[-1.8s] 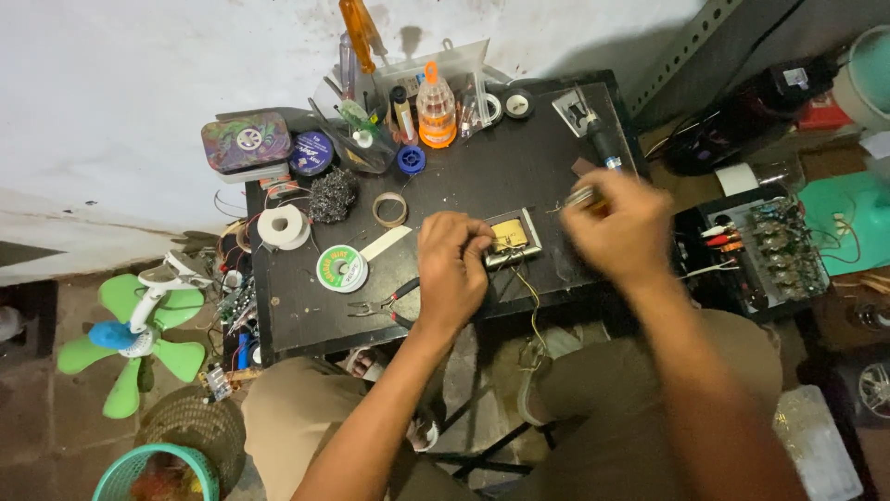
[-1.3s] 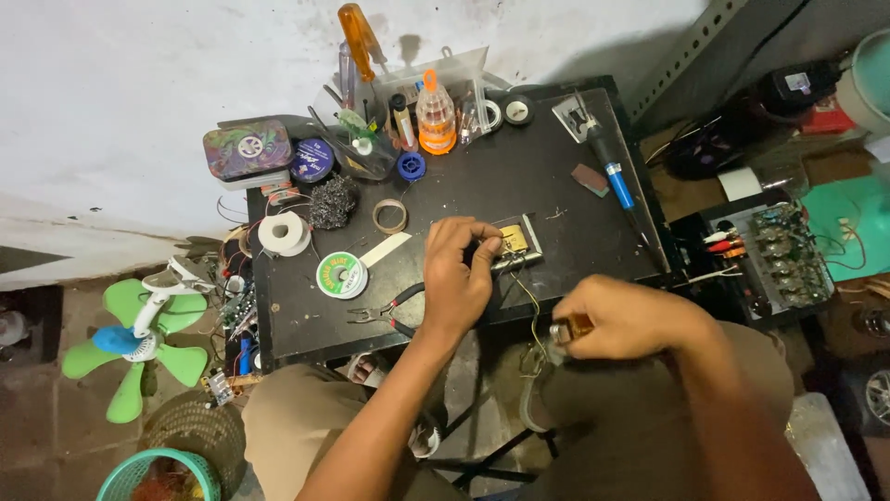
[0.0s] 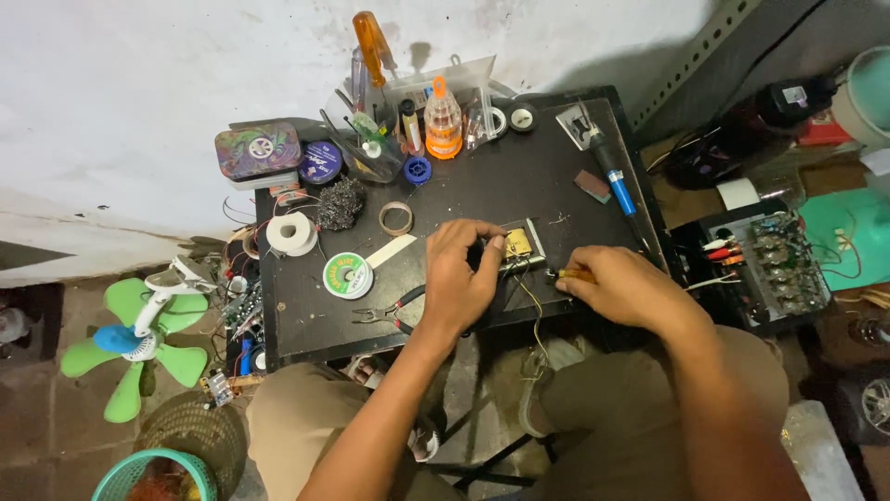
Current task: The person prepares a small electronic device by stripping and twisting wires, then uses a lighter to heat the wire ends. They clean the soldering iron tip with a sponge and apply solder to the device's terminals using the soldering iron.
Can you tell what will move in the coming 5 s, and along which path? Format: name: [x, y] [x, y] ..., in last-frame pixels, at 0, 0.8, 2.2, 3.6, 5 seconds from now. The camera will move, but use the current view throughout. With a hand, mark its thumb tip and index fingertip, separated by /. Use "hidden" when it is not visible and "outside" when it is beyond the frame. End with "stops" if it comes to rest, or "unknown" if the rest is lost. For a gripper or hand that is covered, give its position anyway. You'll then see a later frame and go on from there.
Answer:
left hand: [498, 239]/[503, 237] [510, 246]/[511, 246] [528, 261]/[523, 256] [512, 257]/[512, 253] [505, 247]/[507, 244]
right hand: [569, 287]/[574, 286] [533, 243]/[529, 234] [534, 252]/[542, 260] [522, 255]/[534, 260] [538, 241]/[530, 223]

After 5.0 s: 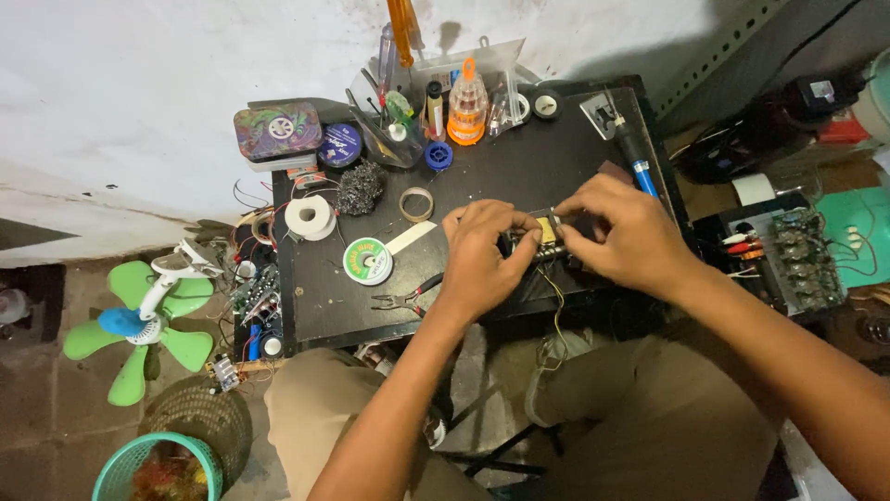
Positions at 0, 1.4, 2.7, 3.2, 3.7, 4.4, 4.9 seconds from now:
left hand: [533, 234]/[535, 231] [532, 230]/[533, 227] [520, 234]/[522, 230] [378, 224]/[372, 207] [447, 192]/[444, 174] [447, 175]/[462, 159] [470, 157]/[477, 129]
right hand: [567, 229]/[560, 210] [549, 227]/[551, 220] [548, 229]/[546, 231] [616, 191]/[609, 186] [618, 190]/[618, 180] [608, 209]/[604, 202] [654, 192]/[668, 181]

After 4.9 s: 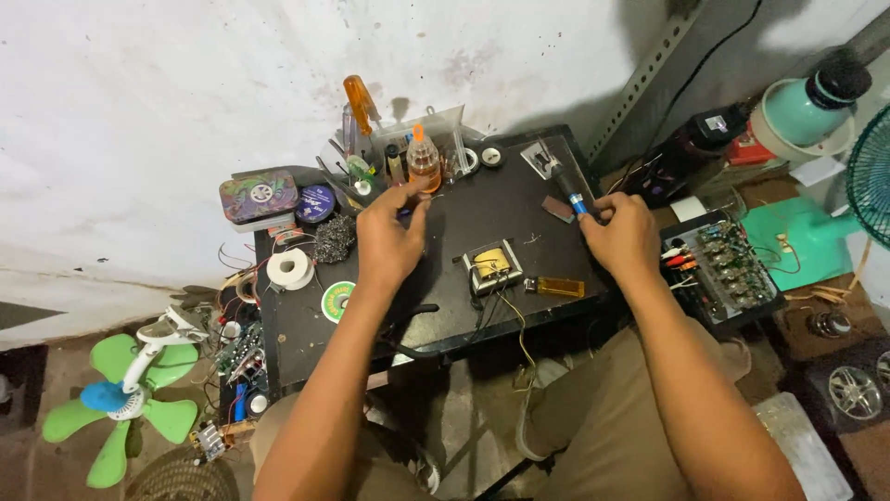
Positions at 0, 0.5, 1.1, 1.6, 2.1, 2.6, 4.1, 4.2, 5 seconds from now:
left hand: [424, 205]/[427, 182] [423, 199]/[420, 176] [399, 191]/[386, 166] [340, 176]/[321, 153] [337, 175]/[318, 152] [339, 176]/[320, 152] [414, 196]/[422, 193] [421, 197]/[429, 198] [420, 212]/[390, 170]
right hand: [589, 221]/[599, 211] [580, 214]/[594, 204] [572, 198]/[588, 191] [372, 317]/[369, 265] [341, 323]/[379, 283] [337, 329]/[362, 274] [410, 223]/[404, 215] [413, 229]/[410, 217] [572, 193]/[582, 189]

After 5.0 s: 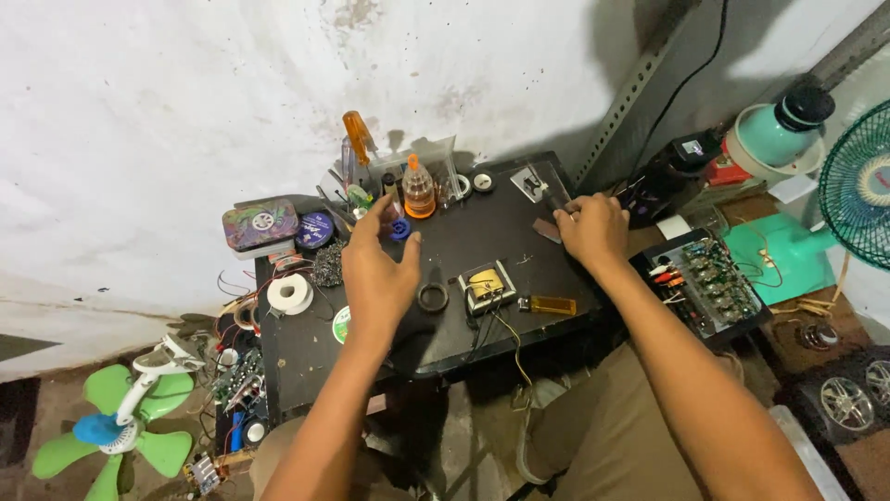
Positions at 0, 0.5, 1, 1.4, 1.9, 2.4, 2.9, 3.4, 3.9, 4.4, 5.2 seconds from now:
blue and black soldering iron: [563, 203] [539, 268] [517, 309] [534, 324] [545, 330] [549, 329] [550, 331] [550, 336] [549, 343] stops
small reddish-brown sanding pad: [547, 230] [547, 230] [547, 228] [546, 228] [553, 247] [560, 247] [567, 237] [571, 231] [568, 228] [591, 212] [545, 251]
left hand: [415, 236]/[386, 198] [553, 283]/[557, 264] [519, 304]/[531, 298] [547, 324]/[554, 312] [561, 330]/[562, 322] [562, 330]/[565, 332] [565, 331]/[566, 332] [565, 331]/[572, 337] [558, 333]/[570, 337] [558, 331]/[575, 338] [556, 329]/[576, 348]
right hand: [560, 214]/[570, 211] [553, 288]/[557, 278] [549, 230]/[557, 215] [543, 233]/[552, 232] [555, 242]/[552, 228] [561, 242]/[560, 230] [574, 237]/[569, 226] [572, 228]/[569, 215] [570, 222]/[566, 215] [603, 199]/[595, 190] [545, 239]/[541, 231]

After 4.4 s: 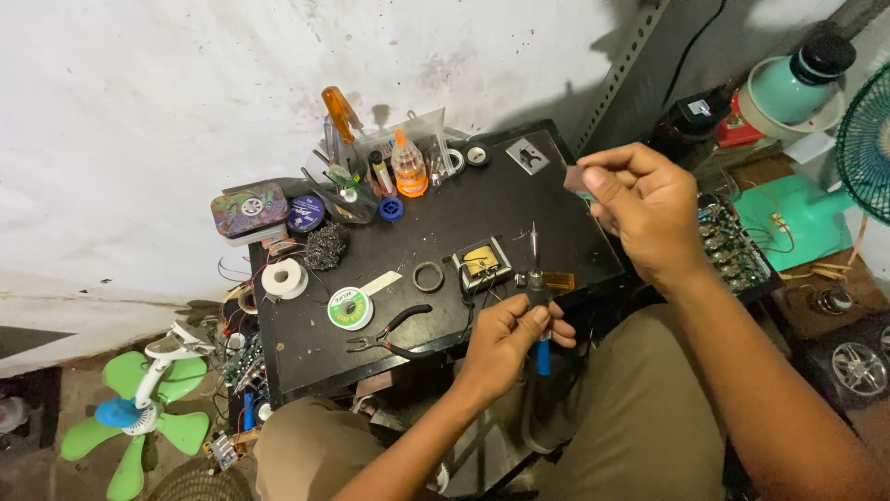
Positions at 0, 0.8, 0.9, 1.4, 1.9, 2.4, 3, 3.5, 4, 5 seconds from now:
blue and black soldering iron: [540, 317] [540, 319] [541, 319] [542, 320] [541, 319] [535, 310] [528, 306] [526, 302] [520, 296] [516, 300]
small reddish-brown sanding pad: [578, 181] [531, 225] [549, 196] [559, 192] [539, 215] [559, 193] [538, 207] [560, 191] [561, 194] [534, 214]
left hand: [546, 306]/[564, 313] [543, 304]/[564, 323] [543, 306]/[565, 324] [543, 304]/[564, 323] [542, 302]/[561, 323] [552, 313]/[538, 317] [546, 305]/[528, 308] [549, 301]/[540, 300] [519, 296]/[538, 292] [524, 295]/[526, 277]
right hand: [589, 167]/[581, 157] [528, 212]/[524, 204] [549, 187]/[542, 181] [565, 186]/[558, 173] [537, 208]/[531, 196] [567, 183]/[559, 174] [538, 201]/[532, 191] [573, 185]/[570, 175] [570, 187]/[577, 176] [533, 208]/[539, 197]

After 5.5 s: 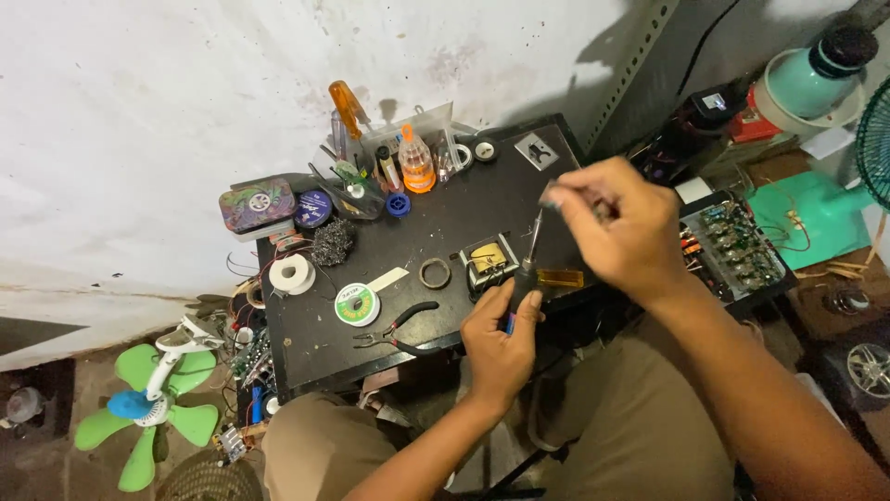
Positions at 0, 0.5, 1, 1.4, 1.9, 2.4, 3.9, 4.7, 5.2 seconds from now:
blue and black soldering iron: [520, 296] [520, 299] [527, 297] [528, 307] [530, 321] [527, 305] [667, 251] [624, 275] [619, 278]
small reddish-brown sanding pad: [551, 196] [567, 182] [534, 212] [551, 197] [550, 215] [555, 210] stops
short piece of solder wire: hidden hidden hidden hidden hidden hidden hidden [442, 216] [472, 216]
left hand: [533, 293]/[532, 278] [536, 295]/[531, 280] [521, 294]/[549, 304] [522, 295]/[551, 320] [522, 294]/[547, 326] [516, 288]/[548, 298] [523, 283]/[530, 261] [443, 218]/[434, 211] [458, 224]/[463, 223]
right hand: [556, 195]/[562, 186] [572, 179]/[577, 173] [533, 203]/[534, 195] [554, 186]/[556, 180] [558, 205]/[565, 193] [562, 207]/[562, 199] [683, 237]/[652, 230] [603, 266]/[597, 245] [597, 267]/[593, 247]

